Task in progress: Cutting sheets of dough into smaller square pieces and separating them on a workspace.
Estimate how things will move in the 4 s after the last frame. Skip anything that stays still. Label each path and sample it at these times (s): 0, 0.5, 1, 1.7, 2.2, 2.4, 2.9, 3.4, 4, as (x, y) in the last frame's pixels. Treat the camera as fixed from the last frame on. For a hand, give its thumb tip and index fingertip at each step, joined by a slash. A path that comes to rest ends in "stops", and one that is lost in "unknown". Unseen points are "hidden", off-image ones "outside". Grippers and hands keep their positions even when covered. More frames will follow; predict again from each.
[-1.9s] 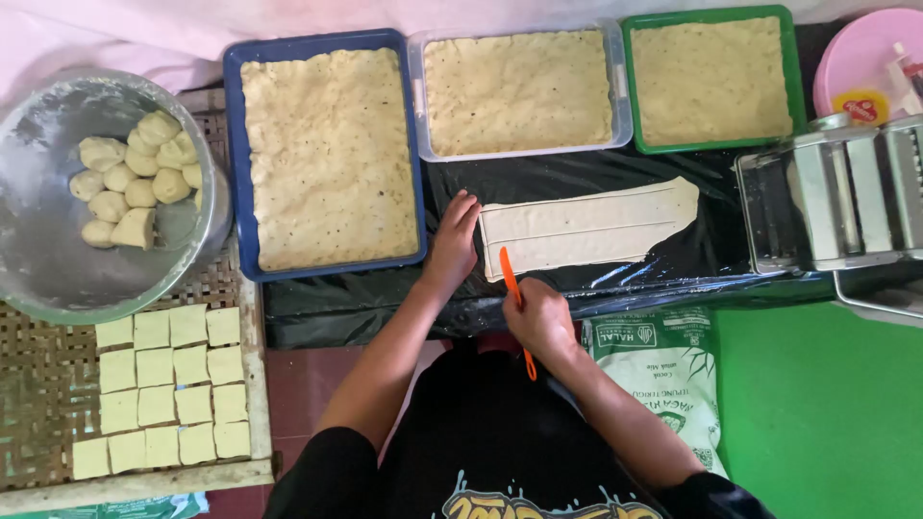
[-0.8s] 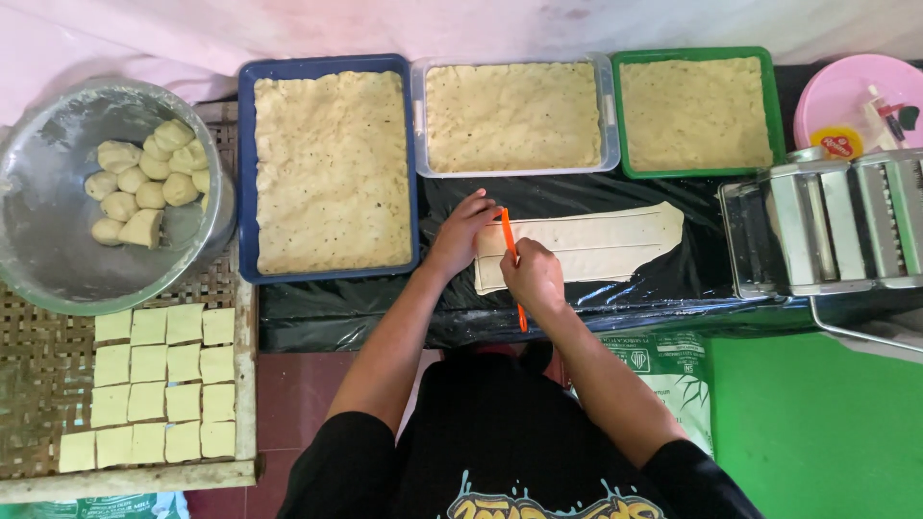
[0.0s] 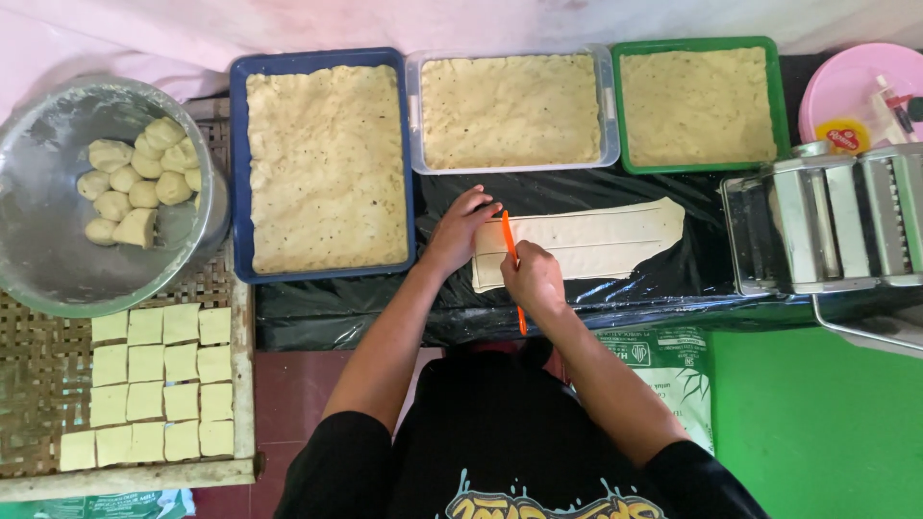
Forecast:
orange plastic spatula: (513, 262) (521, 306) (543, 298) (544, 252) (541, 256) (542, 274) (551, 321) (576, 257) (571, 248)
left hand: (486, 224)/(502, 207) (479, 221)/(502, 212) (477, 222)/(504, 207) (499, 215)/(531, 212) (497, 217)/(529, 208) (492, 219)/(528, 209) (489, 220)/(525, 209) (517, 213)/(556, 208) (520, 213)/(552, 208)
right hand: (512, 256)/(518, 263) (519, 302)/(527, 312) (539, 293)/(544, 304) (540, 247)/(548, 252) (540, 251)/(544, 258) (539, 272)/(545, 279) (545, 320)/(554, 328) (573, 251)/(580, 258) (568, 243)/(575, 249)

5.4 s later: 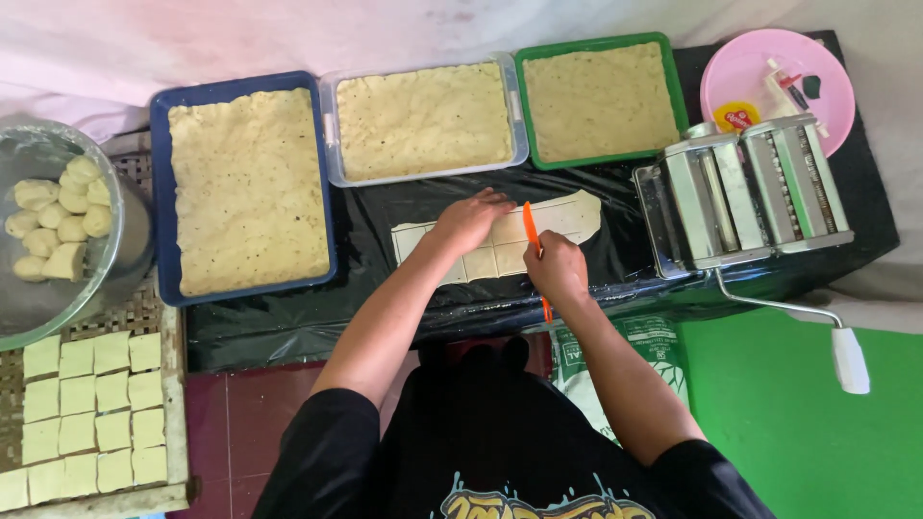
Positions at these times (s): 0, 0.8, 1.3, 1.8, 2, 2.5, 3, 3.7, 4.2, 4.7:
orange plastic spatula: (537, 251) (533, 241) (541, 278) (569, 278) (575, 251) (569, 241) (570, 242) (590, 307) (589, 216) (489, 151)
left hand: (491, 213)/(514, 210) (495, 210)/(514, 212) (483, 217)/(517, 209) (491, 214)/(528, 207) (517, 211)/(544, 206) (528, 210)/(550, 208) (521, 214)/(547, 206) (512, 218)/(545, 205) (471, 216)/(495, 195) (386, 300)/(395, 280)
right hand: (533, 248)/(540, 253) (530, 240)/(537, 246) (536, 278)/(544, 286) (564, 278)/(573, 289) (567, 248)/(576, 255) (562, 238)/(570, 244) (563, 241)/(571, 248) (581, 304)/(590, 314) (586, 222)/(582, 211) (486, 157)/(474, 141)

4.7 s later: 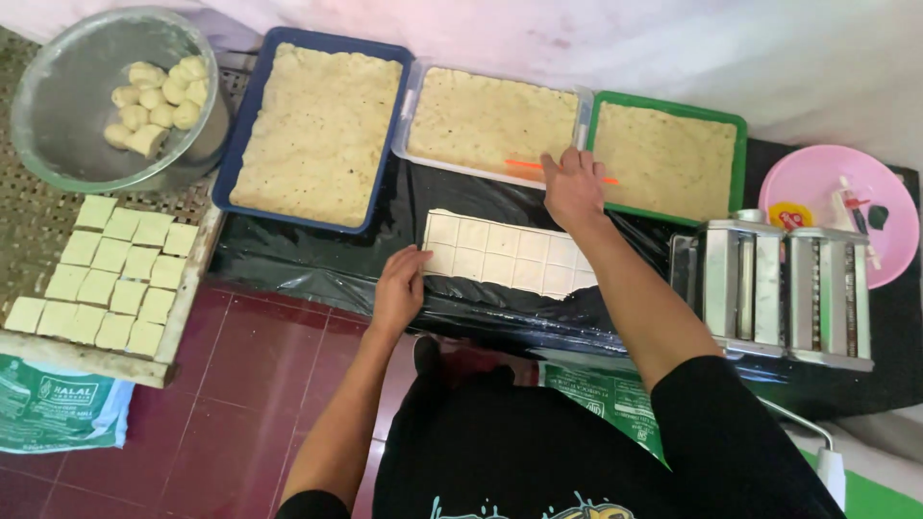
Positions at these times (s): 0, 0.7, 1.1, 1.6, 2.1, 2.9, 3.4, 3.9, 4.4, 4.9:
orange plastic spatula: (557, 172) (530, 169) stops
left hand: (415, 272)/(430, 257) (427, 230)/(435, 213) (420, 239)/(429, 215) (417, 246)/(424, 221) (412, 244)/(420, 223) stops
right hand: (551, 179)/(545, 161) (555, 256)/(553, 251) (469, 234)/(464, 231) (453, 219)/(436, 218) (451, 216)/(437, 222) (458, 218)/(444, 221) (513, 223)/(516, 222) (469, 224)/(460, 223) (488, 221)/(481, 223) (498, 225)/(493, 221)

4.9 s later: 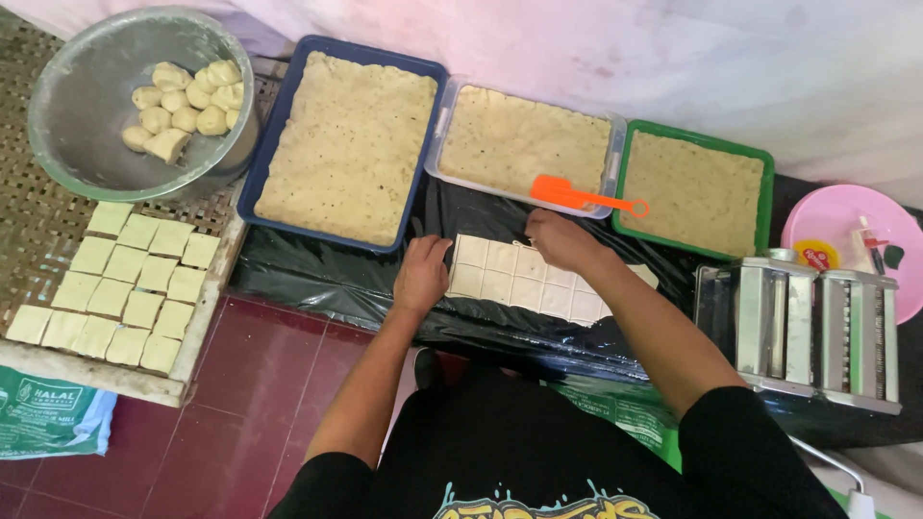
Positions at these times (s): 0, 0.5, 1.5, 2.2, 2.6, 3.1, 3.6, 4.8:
left hand: (438, 260)/(450, 241) (440, 258)/(452, 239) (453, 237)/(452, 232) (452, 248)/(456, 239) (446, 253)/(451, 248) (445, 259)/(449, 254) (442, 259)/(444, 257) (437, 274)/(443, 264)
right hand: (531, 244)/(525, 239) (524, 250)/(514, 242) (530, 239)/(529, 241) (534, 251)/(533, 245) (544, 246)/(538, 243) (552, 244)/(553, 244) (560, 246)/(557, 243) (574, 247)/(570, 243)

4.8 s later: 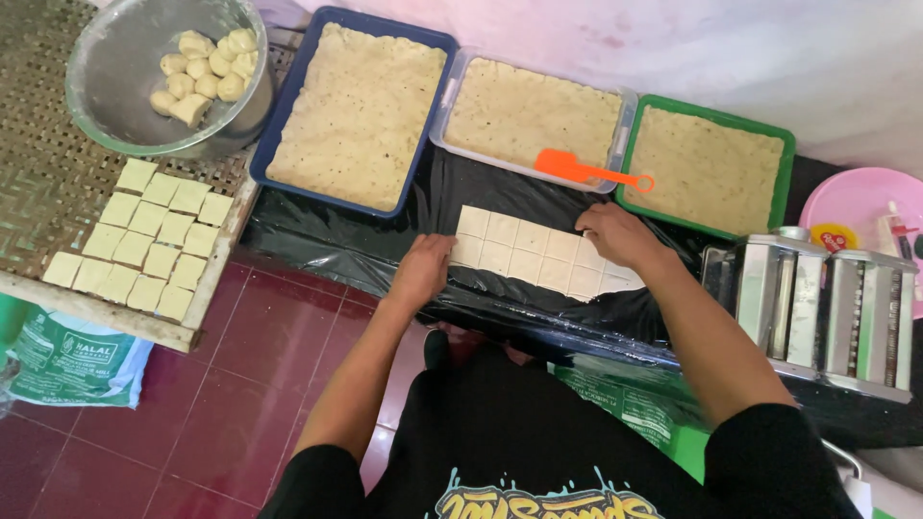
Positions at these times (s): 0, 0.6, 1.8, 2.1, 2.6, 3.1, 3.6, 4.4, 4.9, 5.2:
left hand: (447, 258)/(453, 248) (446, 269)/(445, 263) (449, 270)/(444, 262) (452, 274)/(448, 270) (454, 276)/(450, 260) (459, 278)/(459, 266) (457, 277)/(455, 262) (459, 279)/(464, 265) stops
right hand: (586, 236)/(582, 232) (592, 240)/(585, 235) (607, 246)/(599, 235) (608, 246)/(607, 239) (611, 246)/(600, 238) (615, 248)/(613, 248) (635, 244)/(625, 245) (629, 262)/(635, 248) (628, 264)/(632, 247) (618, 275)/(618, 266)

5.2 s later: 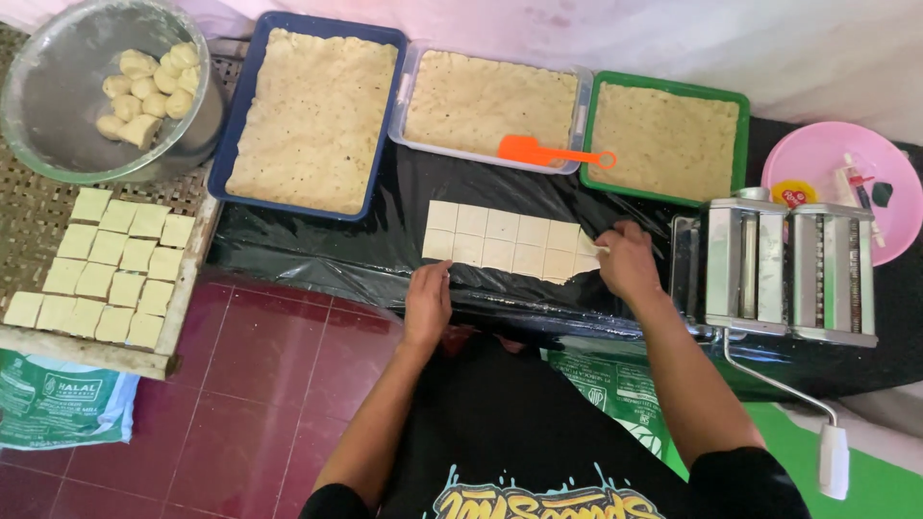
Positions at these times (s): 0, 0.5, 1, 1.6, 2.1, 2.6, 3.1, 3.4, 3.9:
ragged dough scrap: (590, 251) (578, 266) (576, 271) (584, 277) (541, 259) (539, 254) (611, 253) (615, 253) (622, 257)
left hand: (444, 277)/(450, 263) (440, 281)/(457, 270) (450, 277)/(458, 273) (497, 273)/(506, 270) (524, 250)/(532, 247) (527, 249)/(531, 242) (517, 258)/(524, 256) (524, 288)/(532, 280) (520, 300)/(531, 290)
right hand: (600, 254)/(599, 244) (587, 272)/(589, 257) (585, 282)/(587, 267) (583, 286)/(580, 272) (527, 274)/(543, 234) (542, 263)/(540, 248) (609, 251)/(616, 242) (620, 251)/(626, 241) (560, 309)/(569, 292)

